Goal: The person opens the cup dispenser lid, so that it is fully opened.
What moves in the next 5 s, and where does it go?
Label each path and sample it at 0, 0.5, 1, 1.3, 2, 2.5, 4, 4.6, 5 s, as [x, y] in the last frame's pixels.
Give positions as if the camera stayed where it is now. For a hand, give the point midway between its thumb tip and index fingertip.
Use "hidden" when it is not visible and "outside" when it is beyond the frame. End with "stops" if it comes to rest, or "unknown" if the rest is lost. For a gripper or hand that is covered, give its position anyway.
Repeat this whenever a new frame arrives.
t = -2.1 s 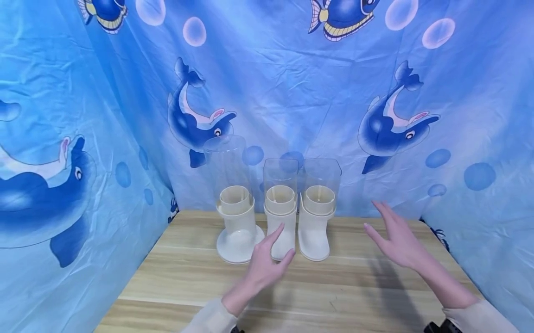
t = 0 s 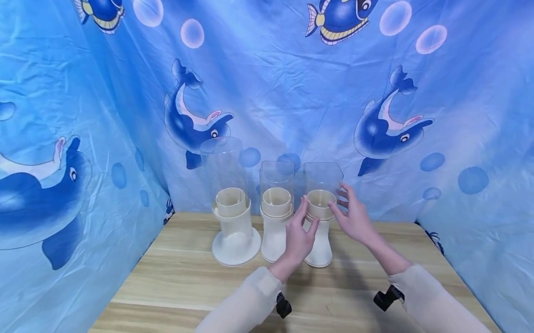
white cup dispenser with oval foot: [319, 226] [320, 235] [321, 246] [318, 257] [321, 263] stops
clear D-shaped dispenser lid: [322, 187] [329, 192] [331, 199] [329, 210] [329, 218] stops
left hand: [309, 208] [313, 216] [311, 228] [309, 239] [308, 243] [304, 212] [307, 228] stops
right hand: [332, 194] [340, 202] [343, 214] [342, 226] [343, 234] [346, 228] [345, 238] [342, 238] [347, 237]

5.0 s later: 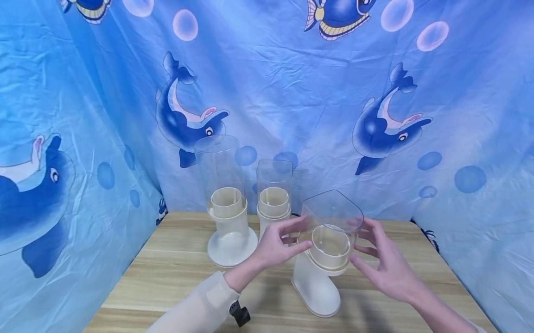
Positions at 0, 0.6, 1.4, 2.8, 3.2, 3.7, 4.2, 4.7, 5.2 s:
left hand: [306, 231] [307, 234] [307, 233] [307, 237] [309, 238] stops

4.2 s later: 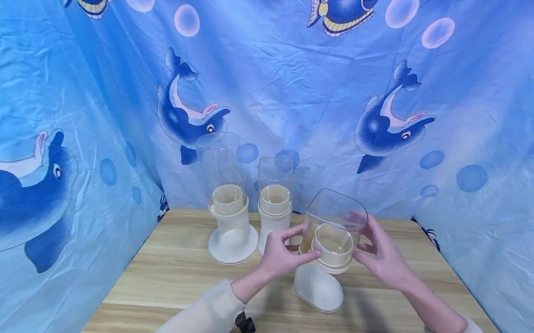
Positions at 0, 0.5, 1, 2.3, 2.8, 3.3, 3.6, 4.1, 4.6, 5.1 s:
left hand: [310, 240] [311, 241] [312, 240] [316, 248] [315, 247] [317, 246] [316, 248] stops
right hand: [347, 233] [345, 238] [346, 237] [314, 213] [313, 213] [313, 210] [313, 211] [314, 214] [318, 216] [324, 212]

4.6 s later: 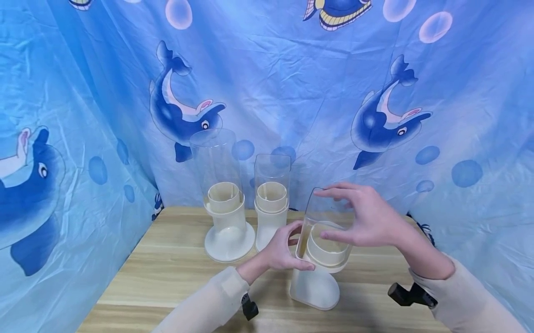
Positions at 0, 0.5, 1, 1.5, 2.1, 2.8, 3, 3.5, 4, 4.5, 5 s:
right hand: [314, 215] [320, 210] [328, 216] [328, 219] [327, 215] [328, 220] [329, 219] [327, 215] [330, 217] [331, 217] [332, 207]

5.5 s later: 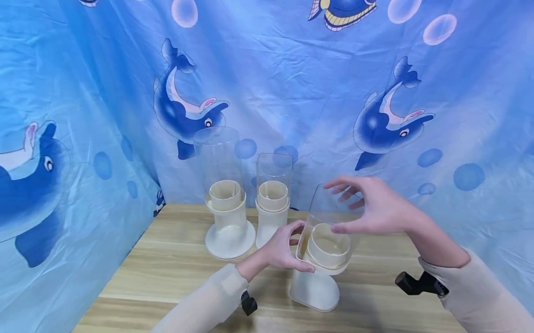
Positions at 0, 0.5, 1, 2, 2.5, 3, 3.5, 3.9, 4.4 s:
clear D-shaped dispenser lid: [333, 217] [376, 184] [375, 205] [358, 233] stops
left hand: [311, 250] [311, 249] [311, 250] [310, 249] [321, 239] [321, 238] [330, 241] stops
right hand: [324, 205] [369, 160] [375, 180] [358, 210] [358, 213] stops

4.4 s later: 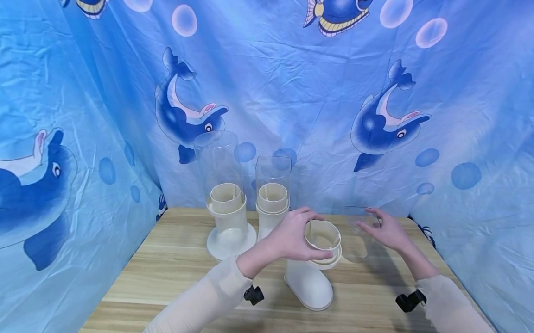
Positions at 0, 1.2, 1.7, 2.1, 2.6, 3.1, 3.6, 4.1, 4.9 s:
white cup dispenser with oval foot: [315, 264] [313, 260] [314, 251] [315, 233] [314, 223] stops
left hand: [325, 239] [324, 234] [324, 225] [324, 206] [322, 199] [323, 196] [291, 178] [262, 177] [259, 186]
right hand: [359, 217] [359, 217] [359, 217] [359, 217] [359, 217] [359, 217] [358, 216] [363, 201] [285, 167]

